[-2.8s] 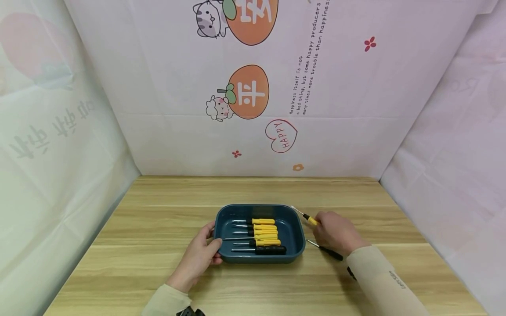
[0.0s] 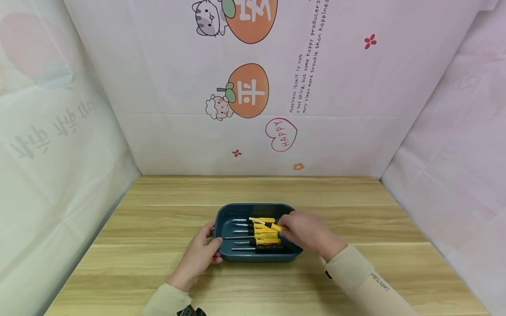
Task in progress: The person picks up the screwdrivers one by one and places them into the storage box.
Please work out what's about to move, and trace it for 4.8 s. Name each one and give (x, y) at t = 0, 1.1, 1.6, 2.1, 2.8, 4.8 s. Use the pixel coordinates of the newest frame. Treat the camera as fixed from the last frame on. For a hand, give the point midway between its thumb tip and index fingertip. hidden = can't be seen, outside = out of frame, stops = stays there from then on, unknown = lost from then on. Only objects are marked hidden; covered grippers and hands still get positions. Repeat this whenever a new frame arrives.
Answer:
yellow-handled screwdriver: (273, 226) (265, 246) (263, 248) (262, 251) (262, 252) hidden
right hand: (286, 231) (277, 247) (275, 249) (274, 250) (274, 252) (270, 244)

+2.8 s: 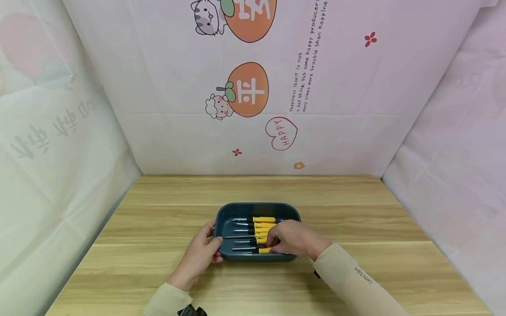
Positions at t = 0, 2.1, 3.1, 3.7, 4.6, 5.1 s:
right hand: (274, 251) (271, 244) (269, 238) (268, 230) unknown

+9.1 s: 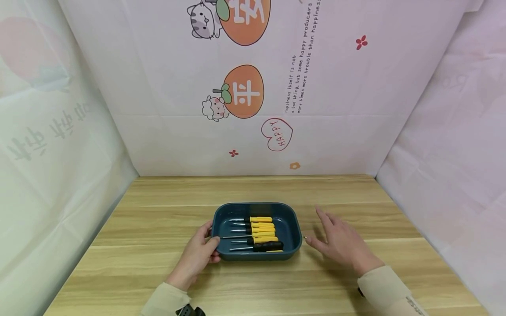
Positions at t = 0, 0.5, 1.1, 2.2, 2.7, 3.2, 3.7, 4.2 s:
small black-handled screwdriver: hidden (320, 245) (320, 245) (322, 247) (321, 246) (321, 246) (321, 242) (321, 233)
right hand: (318, 222) (318, 228) (318, 232) (324, 245) (324, 248) (325, 248) (324, 244) (325, 236)

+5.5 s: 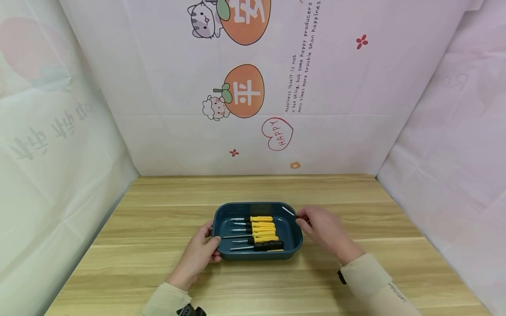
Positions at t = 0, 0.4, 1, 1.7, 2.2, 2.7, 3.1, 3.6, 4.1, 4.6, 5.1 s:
small black-handled screwdriver: (300, 219) (291, 222) (278, 228) (269, 238) (264, 244) stops
right hand: (303, 222) (294, 224) (281, 230) (272, 239) (268, 244) stops

